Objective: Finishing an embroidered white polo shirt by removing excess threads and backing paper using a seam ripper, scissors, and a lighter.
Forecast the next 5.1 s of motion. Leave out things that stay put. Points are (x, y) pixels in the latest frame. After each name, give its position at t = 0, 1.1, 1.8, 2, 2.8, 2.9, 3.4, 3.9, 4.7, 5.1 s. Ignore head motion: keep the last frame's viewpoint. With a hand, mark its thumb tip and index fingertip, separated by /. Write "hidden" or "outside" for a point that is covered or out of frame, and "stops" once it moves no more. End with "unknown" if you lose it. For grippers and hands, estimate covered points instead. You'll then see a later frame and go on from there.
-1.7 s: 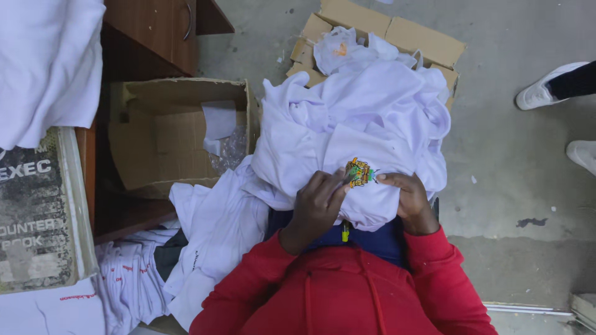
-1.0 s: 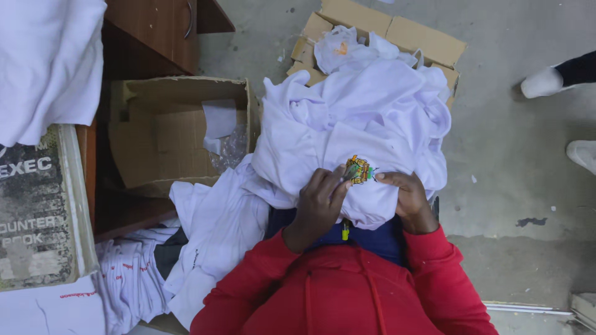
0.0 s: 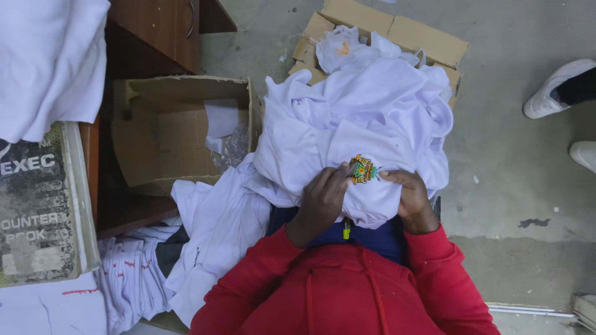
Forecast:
left hand: (350, 178)/(350, 167) (349, 180)/(354, 172) (349, 183)/(354, 166) (349, 183)/(354, 166) (348, 180)/(351, 174) (348, 179)/(352, 173) (351, 177)/(353, 169) (342, 172)/(354, 158) (351, 173)/(358, 165) (350, 168)/(355, 153)
right hand: (380, 175)/(373, 154) (389, 167)/(374, 159) (387, 169)/(374, 159) (386, 171)/(373, 159) (385, 171)/(373, 151) (384, 171)/(372, 150) (383, 173)/(373, 147) (376, 178)/(378, 145) (374, 178)/(382, 145) (372, 168)/(384, 137)

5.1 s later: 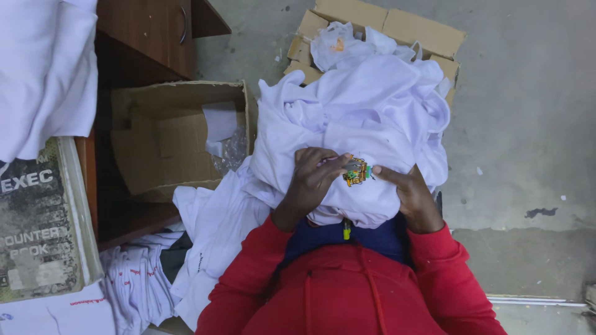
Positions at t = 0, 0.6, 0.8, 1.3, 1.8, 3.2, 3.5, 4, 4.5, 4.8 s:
small thread snips: (346, 165) (351, 170) (348, 176) (352, 179) (348, 171) (348, 183) (350, 186) (350, 185) stops
left hand: (346, 171)/(351, 155) (350, 174)/(352, 159) (347, 182)/(351, 166) (346, 182)/(354, 172) (347, 177)/(350, 160) (349, 190)/(349, 169) (350, 194)/(353, 174) stops

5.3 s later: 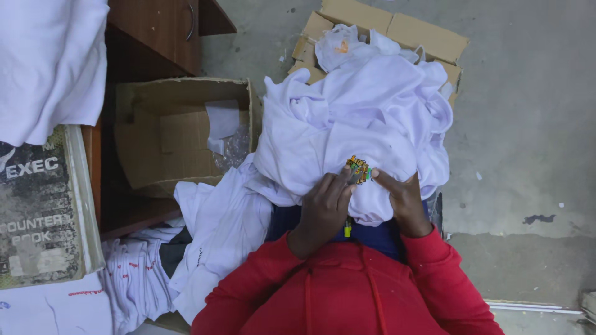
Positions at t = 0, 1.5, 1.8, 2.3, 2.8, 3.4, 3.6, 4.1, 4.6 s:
left hand: (353, 185)/(352, 168) (347, 177)/(357, 163) (349, 178)/(356, 172) (351, 175)/(359, 165) (347, 178)/(351, 161) (351, 189)/(357, 175) (350, 187)/(355, 171) (351, 195)/(358, 179) (350, 194)/(357, 181)
right hand: (372, 171)/(389, 141) (376, 169)/(379, 139) (373, 170)/(377, 140) (370, 174)/(379, 142) (421, 167)/(388, 149) (401, 174)/(399, 166) (388, 167)/(387, 149) (389, 168)/(388, 151) (391, 171)/(391, 155)

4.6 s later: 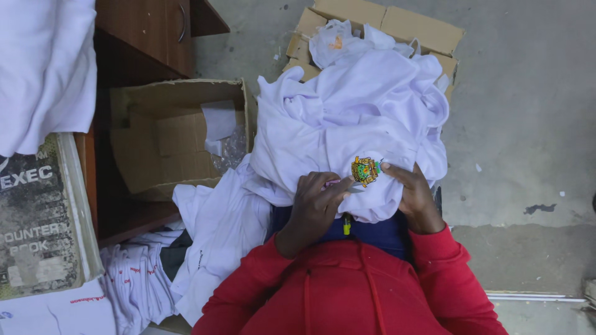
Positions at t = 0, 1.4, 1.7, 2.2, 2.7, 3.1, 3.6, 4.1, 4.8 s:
small thread snips: (347, 187) (351, 184) (350, 183) (350, 183) (351, 184) (347, 180) (350, 180) (353, 182) (319, 157)
left hand: (345, 192)/(352, 178) (348, 189)/(354, 175) (348, 189)/(353, 175) (347, 186)/(354, 172) (348, 187)/(354, 183) (346, 185)/(348, 173) (349, 187)/(352, 175) (349, 187)/(354, 180) (332, 161)/(350, 143)
right hand: (387, 167)/(386, 151) (381, 163)/(380, 150) (383, 164)/(384, 153) (379, 165)/(379, 150) (380, 162)/(382, 148) (398, 172)/(398, 161) (390, 169)/(384, 162) (390, 173)/(386, 166) (394, 156)/(361, 155)

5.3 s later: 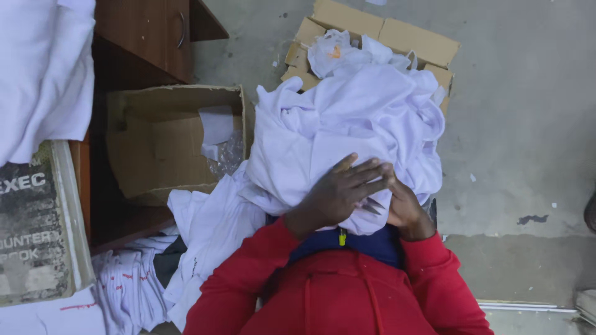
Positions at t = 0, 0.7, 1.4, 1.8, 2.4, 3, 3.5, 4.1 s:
small thread snips: (367, 205) (309, 181) (340, 184) (339, 181) (338, 183) (341, 183) stops
left hand: (377, 199)/(393, 182) (318, 174)/(321, 152) (344, 190)/(351, 162) (337, 185)/(347, 169) (337, 187)/(349, 170) (341, 188)/(350, 170) (344, 185)/(350, 170) (346, 186)/(350, 176)
right hand: (391, 168)/(360, 170) (378, 180)/(373, 153) (377, 175)/(369, 158) (380, 173)/(367, 158) (379, 173)/(366, 158) (378, 175)/(367, 157) (374, 176)/(365, 155) (371, 178)/(368, 157)

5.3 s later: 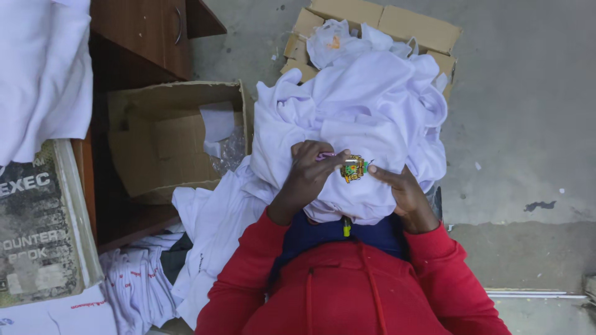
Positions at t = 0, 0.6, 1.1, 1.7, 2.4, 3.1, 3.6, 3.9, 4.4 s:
small thread snips: (339, 158) (343, 159) (333, 175) (342, 182) (346, 192) (341, 193) (341, 189) (341, 190) (351, 185)
left hand: (339, 164)/(348, 155) (344, 165)/(353, 155) (338, 186)/(344, 168) (341, 188)/(346, 170) (351, 193)/(349, 176) (349, 190)/(346, 177) (344, 192)/(345, 178) (346, 192)/(346, 178) (350, 192)/(353, 180)
right hand: (367, 167)/(369, 143) (366, 166)/(368, 144) (367, 156)/(369, 143) (369, 157)/(371, 143) (362, 154)/(371, 144) (362, 155)/(373, 149) (364, 154)/(370, 148) (363, 152)/(372, 146) (363, 158)/(369, 147)

